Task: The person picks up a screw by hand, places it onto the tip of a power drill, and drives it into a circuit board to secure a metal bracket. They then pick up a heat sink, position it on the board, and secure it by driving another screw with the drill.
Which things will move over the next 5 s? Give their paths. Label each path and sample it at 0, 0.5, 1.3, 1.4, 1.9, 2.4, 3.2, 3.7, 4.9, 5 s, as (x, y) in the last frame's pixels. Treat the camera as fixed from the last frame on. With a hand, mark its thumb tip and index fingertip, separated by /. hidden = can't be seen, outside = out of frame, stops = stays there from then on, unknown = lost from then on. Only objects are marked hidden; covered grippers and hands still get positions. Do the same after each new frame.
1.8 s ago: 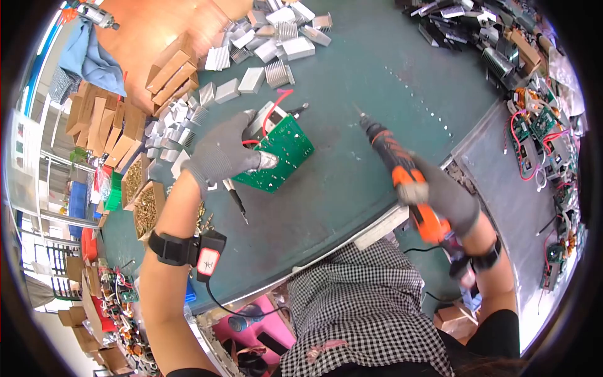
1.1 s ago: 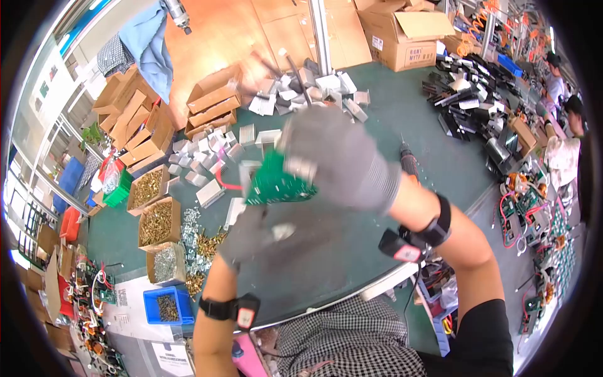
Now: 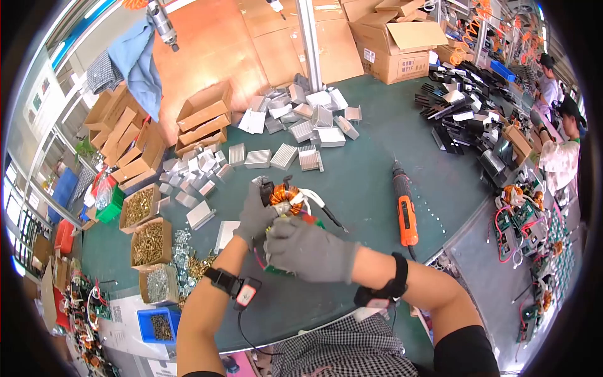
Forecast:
green circuit board with copper coil and wires: (290, 221) (280, 248) (278, 244) (278, 243) (278, 242) (285, 236) stops
orange and black power drill: (405, 205) (405, 205) (405, 205) (405, 205) (387, 237) (370, 329) (293, 358) outside (302, 350) (300, 349)
left hand: (288, 208)/(268, 186) (249, 237)/(244, 216) (277, 278)/(271, 256) (275, 279)/(271, 257) (281, 276)/(271, 258) (216, 301)/(212, 293) (150, 313)/(148, 309) (152, 287)/(150, 283) (238, 301)/(236, 300) (233, 299)/(235, 296)
right hand: (289, 264)/(275, 259) (302, 251)/(284, 224) (345, 196)/(338, 189) (343, 189)/(335, 184) (392, 223)/(411, 189) (412, 322)/(390, 314) (357, 373)/(347, 351) (343, 376)/(328, 345) outside/(350, 344) outside/(348, 340)

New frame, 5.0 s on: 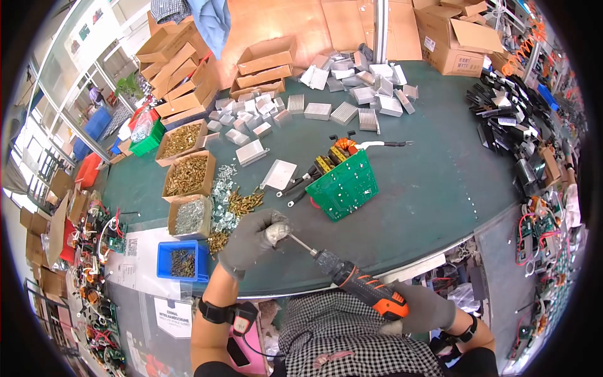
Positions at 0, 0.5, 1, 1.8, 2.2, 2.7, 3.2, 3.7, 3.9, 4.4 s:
green circuit board with copper coil and wires: (342, 181) (342, 181) (342, 181) (348, 181) (340, 187) (337, 192) (340, 179) (336, 178) stops
orange and black power drill: (361, 284) (385, 139) (351, 106) (379, 119) (362, 113) (365, 122) (397, 279) (384, 278) stops
small silver screw: (289, 235) (324, 18) (314, 6) outside (363, 58) (361, 136) (354, 200) (339, 206) stops
left hand: (291, 227)/(287, 229) (237, 180)/(241, 178) (262, 130)/(257, 127) (314, 178)/(313, 178) (308, 177)/(320, 180) (309, 177)/(323, 181) (309, 179)/(320, 181) (316, 204)/(320, 190) (319, 202)/(320, 182) (306, 203)/(314, 187)
right hand: (380, 333)/(385, 296) (378, 221)/(381, 173) (339, 163)/(348, 131) (361, 165)/(366, 140) (342, 156)/(353, 134) (344, 166)/(362, 142) (399, 324)/(394, 298) (387, 318)/(382, 299) stops

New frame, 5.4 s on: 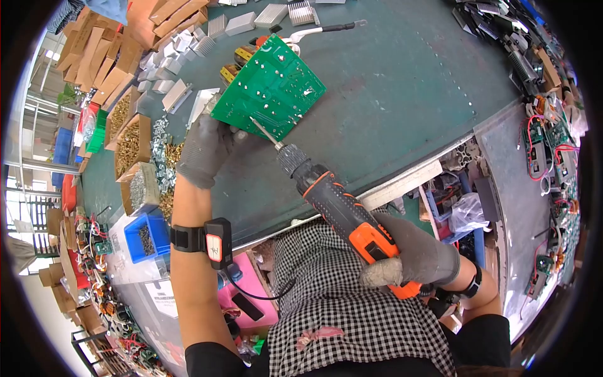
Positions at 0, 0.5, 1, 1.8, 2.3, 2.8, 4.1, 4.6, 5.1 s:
orange and black power drill: (343, 215) (337, 214) (341, 215) (333, 230) (332, 221) (332, 222) (317, 231) (318, 228) (321, 242)
small silver screw: (252, 119) (246, 119) (245, 119) (235, 127) (235, 119) (232, 120) (215, 130) (217, 128) hidden
left hand: (219, 104)/(236, 104) (218, 106)/(235, 104) (213, 101)/(233, 101) (212, 102)/(236, 101) (214, 103)/(238, 100) (211, 95)/(235, 91) (214, 97)/(232, 90) (215, 98)/(237, 90) (201, 110)/(213, 101)
right hand: (358, 287)/(359, 242) (353, 287)/(357, 239) (359, 273)/(354, 248) (376, 272)/(347, 253) (363, 263)/(343, 240) (342, 276)/(341, 236) (312, 308)/(328, 220) (314, 300)/(331, 218) (338, 320)/(340, 240)

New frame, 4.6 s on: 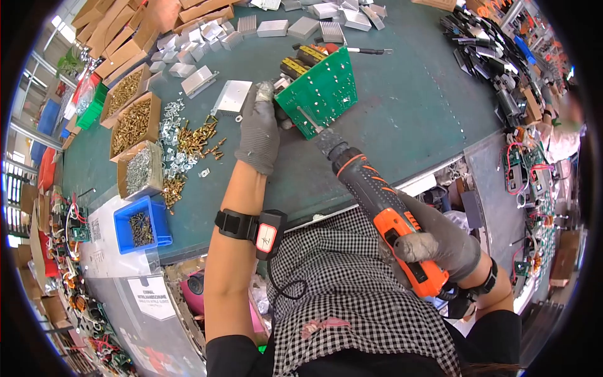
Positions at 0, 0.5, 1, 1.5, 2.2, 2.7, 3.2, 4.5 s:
orange and black power drill: (382, 203) (375, 219) (362, 224) (381, 227) (387, 228) (387, 229) (382, 220) (393, 195)
small silver screw: hidden hidden hidden hidden (281, 144) (286, 135) (287, 133) (307, 101)
left hand: (266, 87)/(283, 85) (253, 94)/(258, 90) (139, 172)/(136, 171) (188, 137)/(186, 131) (281, 131)/(280, 147) (280, 108)/(284, 131) (290, 116)/(283, 132) (309, 118)/(275, 86)
right hand: (401, 251)/(376, 203) (414, 270)/(377, 224) (387, 269)/(361, 217) (406, 279)/(377, 213) (417, 285)/(383, 219) (415, 290)/(387, 217) (406, 281)/(392, 203) (413, 253)/(390, 192)

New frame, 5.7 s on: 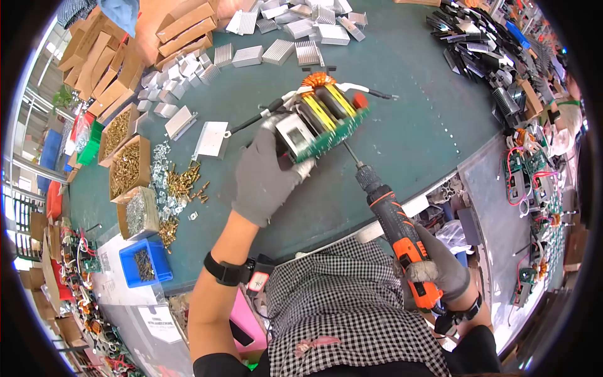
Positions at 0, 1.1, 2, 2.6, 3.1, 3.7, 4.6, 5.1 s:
green circuit board with copper coil and wires: (320, 121) (326, 154) (305, 127) stops
orange and black power drill: (399, 236) (413, 233) (335, 251) (315, 280) (325, 280) (321, 278) (326, 270) (344, 267)
small aluminium heat sink: (295, 134) (299, 174) (284, 147) stops
small metal bracket: (193, 216) (193, 216) (193, 216) (193, 216) (193, 216) (193, 216) (222, 205) (243, 197)
small dark screw: hidden hidden hidden hidden (219, 243) (219, 243) (233, 215) (255, 204)
left hand: (309, 164)/(277, 119) (301, 189)/(292, 163) (150, 259)/(145, 256) (178, 239)/(186, 230) (212, 231)/(220, 220) (206, 229)/(214, 215) (195, 216)/(188, 214) (239, 206)/(239, 196)
right hand: (415, 275)/(396, 230) (431, 256)/(409, 254) (355, 300)/(347, 269) (346, 322)/(340, 287) (351, 323)/(347, 288) (349, 326)/(350, 278) (346, 315)/(351, 277) (361, 310)/(363, 276)

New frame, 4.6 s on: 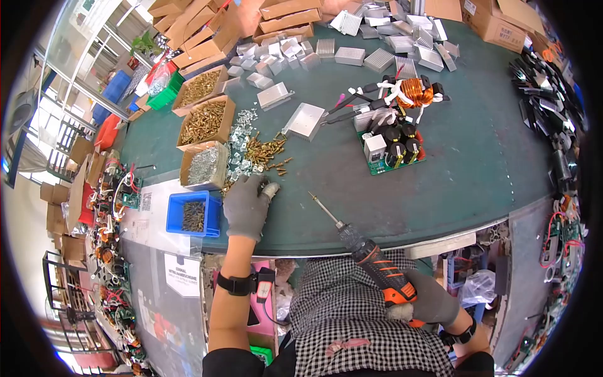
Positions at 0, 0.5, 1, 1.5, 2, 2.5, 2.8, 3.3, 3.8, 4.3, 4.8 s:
orange and black power drill: (379, 270) (394, 273) (412, 269) (418, 250) (417, 245) (419, 245) (419, 245) (424, 245) (423, 244) (418, 245) (461, 252)
small metal bracket: (302, 182) (327, 180) (370, 176) (390, 161) (392, 160) (388, 159) (386, 158) (383, 157) (384, 157) (385, 157) hidden
small dark screw: (311, 194) (334, 190) (367, 182) (392, 166) (391, 164) (390, 162) (388, 161) (398, 161) (399, 161) (395, 161) hidden
left hand: (270, 184)/(263, 181) (322, 186)/(324, 178) (363, 183)/(364, 179) (379, 167)/(378, 159) (384, 161)/(377, 137) (380, 164)/(378, 135) (378, 163)/(375, 135) (377, 161)/(371, 137) (378, 162)/(374, 139) (377, 160)/(376, 136) (348, 107)/(348, 97)
right hand: (384, 317)/(395, 285) (397, 317)/(406, 288) (411, 312)/(420, 285) (416, 282)/(411, 269) (419, 278)/(411, 266) (425, 275)/(413, 265) (425, 274)/(412, 264) (437, 270)/(414, 272) (438, 269)/(412, 273) (418, 275)/(409, 269) (467, 282)/(449, 268)

